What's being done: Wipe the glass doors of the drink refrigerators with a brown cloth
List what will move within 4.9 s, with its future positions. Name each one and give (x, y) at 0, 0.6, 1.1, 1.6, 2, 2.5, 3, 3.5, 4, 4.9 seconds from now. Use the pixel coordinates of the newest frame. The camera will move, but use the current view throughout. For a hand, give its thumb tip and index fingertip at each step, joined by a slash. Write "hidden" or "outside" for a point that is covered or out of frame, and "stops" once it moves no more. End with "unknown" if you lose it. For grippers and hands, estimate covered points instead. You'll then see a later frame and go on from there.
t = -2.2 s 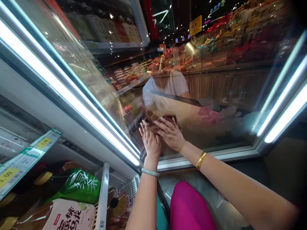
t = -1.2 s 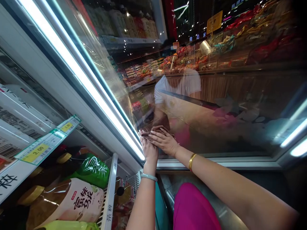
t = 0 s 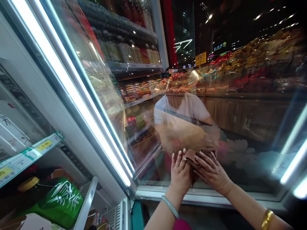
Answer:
brown cloth: (198, 158) (225, 141) (256, 147) (279, 136) (267, 130) (292, 128) (291, 144) (267, 164) (257, 165) (245, 157)
left hand: (189, 165)/(191, 153) (211, 154)/(213, 139) (241, 170)/(259, 159) (273, 151)/(288, 138) (273, 146)/(280, 131) (296, 148)/(306, 139) (286, 157)/(297, 151) (261, 171)/(269, 166) (250, 168)/(255, 163) (237, 158)/(241, 153)
right hand: (198, 166)/(191, 164) (215, 153)/(208, 147) (244, 156)/(249, 142) unknown

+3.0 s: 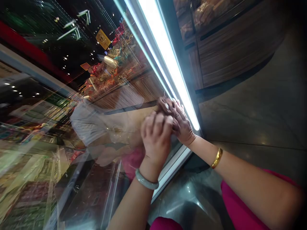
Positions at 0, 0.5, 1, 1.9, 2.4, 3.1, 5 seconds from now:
brown cloth: (167, 112) (168, 137) (162, 145) (148, 150) (149, 145) (150, 117) (142, 123)
left hand: (168, 128)/(169, 119) (170, 144)/(171, 136) (160, 150)/(161, 143) (144, 155)/(144, 149) (155, 152)/(152, 143) (157, 132)/(152, 118) (126, 158)/(98, 145)
right hand: (171, 122)/(171, 107) (168, 132)/(161, 121) (162, 137)/(154, 130) (152, 144)/(143, 136) (153, 140)/(149, 127) (157, 145)/(154, 119) (141, 132)/(127, 131)

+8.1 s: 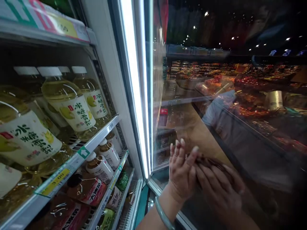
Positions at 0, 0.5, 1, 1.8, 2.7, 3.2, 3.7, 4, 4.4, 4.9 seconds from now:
brown cloth: (216, 171) (276, 162) outside hidden hidden hidden hidden hidden hidden hidden
left hand: (197, 171)/(200, 150) (215, 155)/(221, 130) unknown
right hand: (207, 183)/(195, 169) (245, 164)/(234, 152) outside unknown

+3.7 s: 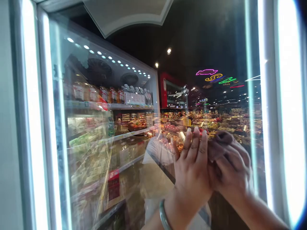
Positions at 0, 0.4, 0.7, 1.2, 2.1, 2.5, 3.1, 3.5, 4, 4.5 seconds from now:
brown cloth: (222, 147) (208, 136) (216, 121) (177, 127) (128, 119) (104, 109) (79, 102) (107, 95) (139, 80) (206, 56)
left hand: (207, 159)/(205, 134) (189, 139)/(188, 116) (175, 137)/(173, 113) (154, 144)/(151, 124) (97, 132)/(93, 116) (74, 127)/(75, 113) (65, 102)/(73, 91) (96, 94)/(103, 81) (124, 87)/(130, 73) (190, 58)/(190, 46)
right hand: (212, 157)/(207, 149) (204, 143)/(199, 134) (199, 124)/(198, 115) (163, 139)/(162, 125) (115, 132)/(116, 128) (95, 123)/(92, 118) (79, 110)/(75, 107) (100, 110)/(99, 100) (137, 95)/(133, 88) (197, 72)/(189, 69)

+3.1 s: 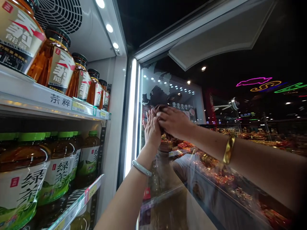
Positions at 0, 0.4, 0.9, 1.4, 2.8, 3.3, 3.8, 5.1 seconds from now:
brown cloth: (164, 118) (196, 113) (236, 99) outside hidden hidden hidden hidden
white-framed glass refrigerator door: (211, 153) (211, 153) (211, 153) (211, 153) outside hidden hidden hidden
left hand: (155, 118)/(156, 109) (186, 112)/(186, 101) (225, 106)/(221, 93) outside unknown
right hand: (165, 125)/(160, 122) (191, 126)/(186, 117) (234, 113)/(225, 106) outside unknown

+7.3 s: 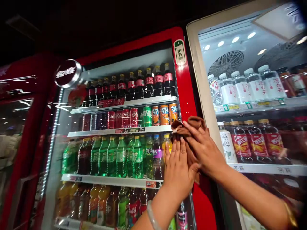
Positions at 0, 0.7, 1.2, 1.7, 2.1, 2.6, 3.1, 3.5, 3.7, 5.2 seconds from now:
brown cloth: (189, 131) (181, 107) (175, 80) (167, 80) (165, 88) (162, 92) (146, 90) (136, 103) (130, 88) (116, 99)
left hand: (201, 172)/(184, 145) (171, 122)/(174, 105) (166, 97)/(163, 84) (154, 93)/(152, 82) (152, 97)/(149, 86) (145, 101)/(145, 89) (130, 107)/(133, 96) (110, 106)/(112, 95) (107, 106)/(107, 94) (103, 106)/(105, 97)
right hand: (188, 152)/(180, 139) (179, 117)/(174, 112) (172, 85)/(171, 80) (159, 83)/(163, 81) (161, 86)/(162, 83) (155, 93)/(154, 88) (138, 101)/(143, 95) (132, 107)/(132, 103) (125, 95)/(128, 90) (111, 101)/(113, 95)

